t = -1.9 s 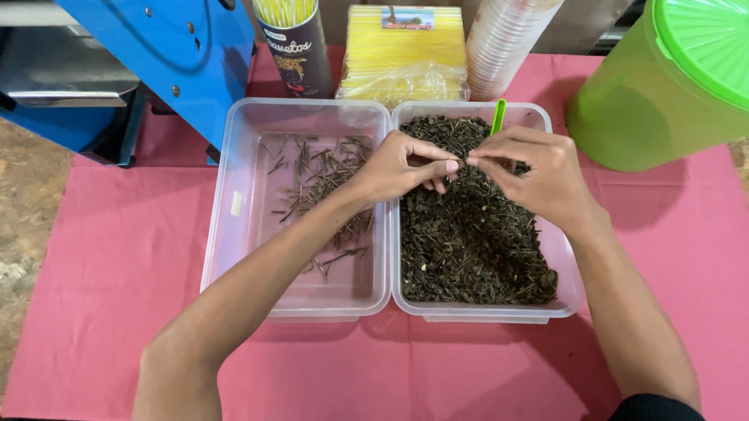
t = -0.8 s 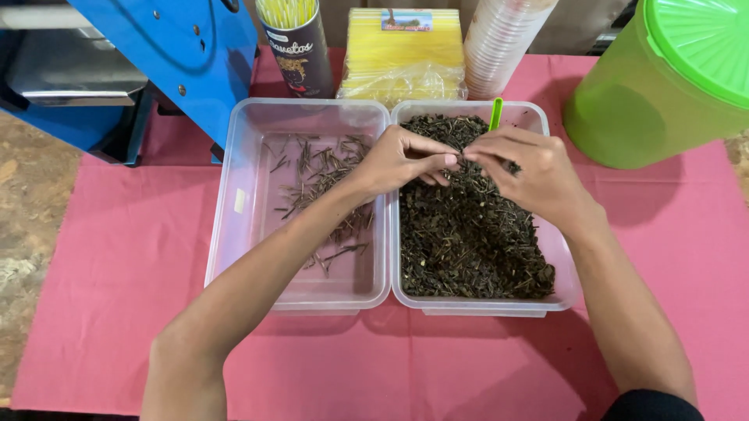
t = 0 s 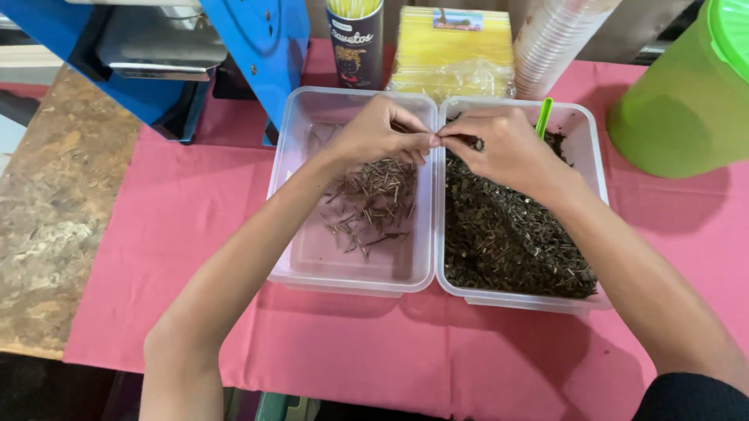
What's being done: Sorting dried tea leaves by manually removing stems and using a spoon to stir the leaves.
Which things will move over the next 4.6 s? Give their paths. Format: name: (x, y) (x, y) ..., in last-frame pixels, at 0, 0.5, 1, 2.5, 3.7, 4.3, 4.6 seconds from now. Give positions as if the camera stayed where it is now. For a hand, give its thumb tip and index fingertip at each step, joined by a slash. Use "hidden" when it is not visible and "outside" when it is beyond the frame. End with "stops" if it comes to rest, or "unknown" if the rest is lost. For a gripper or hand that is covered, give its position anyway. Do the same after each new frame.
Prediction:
green plastic spoon: (543, 120) (543, 120) (543, 120) (568, 113) (548, 121) (541, 128) (540, 142)
small dried tea stem: (437, 138) (355, 167) hidden hidden hidden hidden hidden
left hand: (436, 146)/(439, 140) (355, 173)/(355, 171) (429, 153)/(426, 155) (475, 145)/(508, 135) (508, 149)/(518, 141) (504, 158)/(511, 152) (513, 176)/(508, 167)
right hand: (444, 143)/(440, 142) (364, 170)/(360, 168) (431, 162)/(428, 150) (571, 95)/(580, 94) (547, 115)/(548, 111) (534, 110)/(538, 102) (542, 106)/(540, 95)

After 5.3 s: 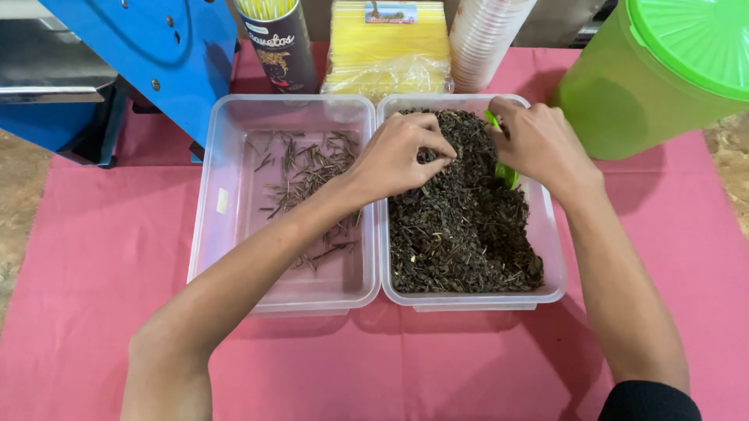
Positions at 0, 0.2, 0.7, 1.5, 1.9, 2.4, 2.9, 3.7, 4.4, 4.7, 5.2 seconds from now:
green plastic spoon: (501, 154) (492, 160) (472, 139) (466, 124) (480, 93) (480, 93) (480, 93) (480, 93) (480, 93) (480, 93) (466, 127)
left hand: (445, 165)/(452, 163) (444, 153)/(450, 149) (427, 143)/(436, 142) (426, 118)/(424, 123) (427, 120)/(426, 125) (427, 130)/(429, 126) (429, 139)/(437, 137) (432, 133)/(441, 130) (392, 106)/(397, 109) (393, 107)/(393, 112) (383, 107)/(394, 111)
right hand: (491, 131)/(494, 119) (481, 142)/(489, 132) (491, 110)/(492, 115) (475, 117)/(492, 121) (502, 140)/(505, 132) (508, 185)/(512, 193) (501, 155)/(494, 134) (451, 140)/(448, 119) (427, 175)/(426, 139) (420, 170)/(416, 145) (474, 125)/(468, 122)

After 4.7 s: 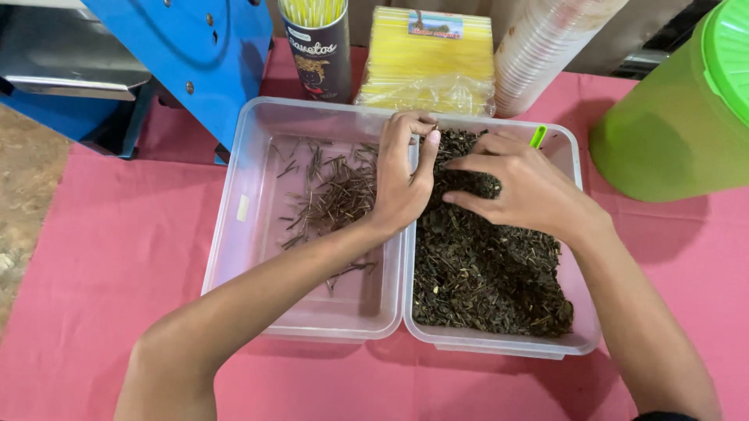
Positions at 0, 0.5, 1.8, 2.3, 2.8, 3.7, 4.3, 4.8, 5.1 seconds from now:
green plastic spoon: (536, 139) (524, 174) (538, 151) (534, 158) (538, 143) (518, 134) (509, 141) (520, 171) (484, 212)
left hand: (433, 132)/(432, 138) (424, 134)/(433, 136) (456, 147)/(464, 138) (454, 141)/(456, 138) (458, 143)/(454, 137) (442, 137)/(443, 133) (435, 130)/(437, 128) stops
right hand: (452, 199)/(450, 171) (513, 155)/(506, 150) (546, 153)/(573, 161) (516, 150)/(519, 115) (537, 126)/(535, 120) (528, 113)/(527, 116) (511, 146)/(501, 135) (542, 191)/(531, 174) (518, 222)/(487, 214)

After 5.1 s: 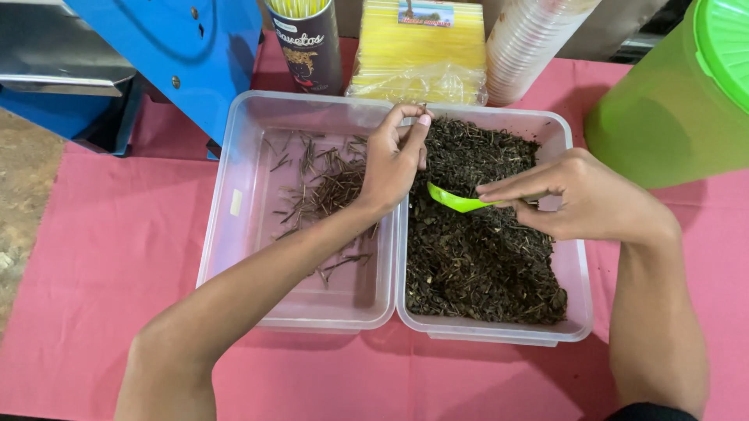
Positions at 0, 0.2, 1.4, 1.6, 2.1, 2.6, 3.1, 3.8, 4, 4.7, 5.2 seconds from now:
green plastic spoon: (473, 201) (471, 205) (473, 212) (487, 184) (544, 169) (573, 149) (547, 155) (528, 137) (528, 137) (520, 156) (541, 202)
left hand: (429, 121)/(433, 120) (429, 121)/(434, 121) (429, 121)/(436, 118) (430, 122)/(435, 120) (453, 145)/(456, 133) (452, 166)/(455, 171) (442, 163)/(449, 145) (453, 167)/(451, 166) (457, 170)/(454, 171) (461, 150)/(457, 150) (467, 148)/(465, 144)
right hand: (511, 211)/(479, 204) (492, 223)/(480, 198) (486, 212)/(475, 200) (504, 194)/(489, 177) (569, 173)/(561, 163) (588, 146)/(590, 130) (554, 153)/(546, 146) (526, 142)/(526, 136) (527, 142)/(519, 129) (523, 171)/(494, 153) (546, 201)/(529, 195)

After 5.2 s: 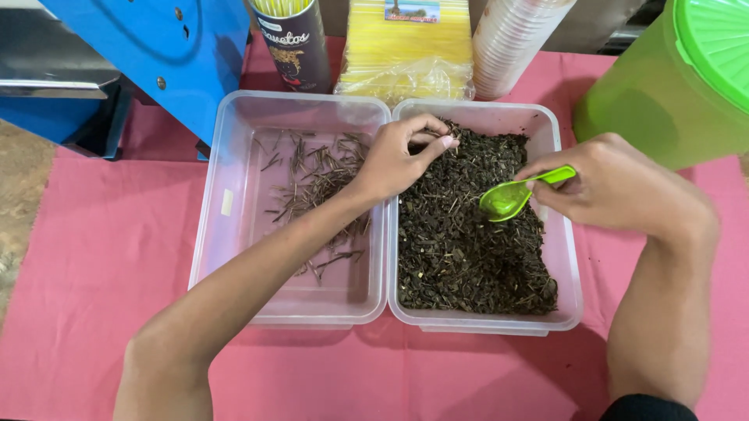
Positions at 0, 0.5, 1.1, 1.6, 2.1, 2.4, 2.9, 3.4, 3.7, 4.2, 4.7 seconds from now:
green plastic spoon: (521, 192) (490, 153) (472, 131) stops
small dried tea stem: hidden (453, 208) (453, 208) (455, 205) (455, 197) (466, 149) (454, 151) (455, 145) (453, 150) (452, 152) (459, 130)
left hand: (455, 142)/(453, 138) (455, 147)/(460, 137) (452, 145)/(453, 134) (453, 148)/(455, 138) (452, 147)/(454, 138) (455, 148)/(458, 140) (451, 150)/(458, 142) (450, 157)/(457, 148) (455, 160)/(459, 144) (458, 163)/(458, 146) (452, 139)/(451, 124)
right hand: (534, 193)/(518, 188) (498, 146)/(502, 148) (474, 202)/(470, 178) (464, 207)/(461, 204) (470, 196)/(463, 196) (481, 157)/(476, 150) (458, 162)/(452, 157) (468, 146)/(459, 144) (466, 146)/(454, 145) (471, 147)/(460, 152) (476, 130)/(469, 130)

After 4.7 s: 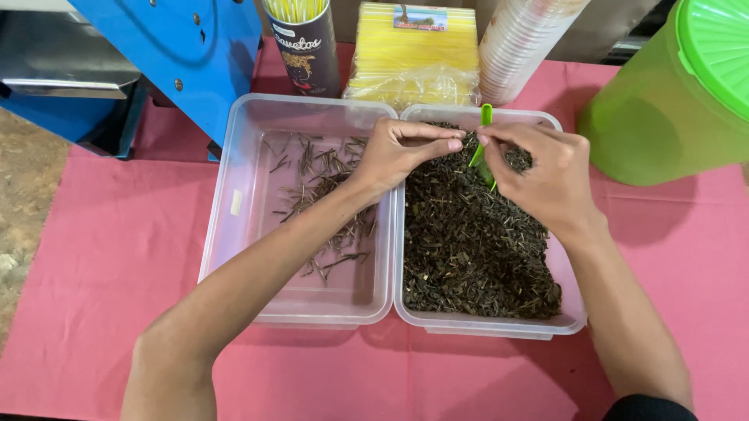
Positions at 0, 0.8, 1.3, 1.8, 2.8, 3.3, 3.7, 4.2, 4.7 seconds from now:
small dried tea stem: (467, 136) (461, 145) (459, 153) (462, 156) (457, 138) (460, 139) (460, 136) (462, 141) (466, 141)
left hand: (460, 143)/(459, 130) (457, 147)/(457, 130) (455, 161)/(460, 145) (462, 166)/(463, 155) (455, 143)/(456, 130) (454, 144)/(456, 128) (457, 146)/(459, 128) (455, 145)/(459, 131) (457, 152)/(459, 133)
right hand: (484, 136)/(477, 135) (470, 152)/(467, 144) (472, 153)/(465, 154) (532, 186)/(525, 182) (454, 207)/(447, 197) (478, 154)/(473, 146) (479, 148)/(475, 141) (463, 160)/(463, 153) (461, 157)/(462, 158)

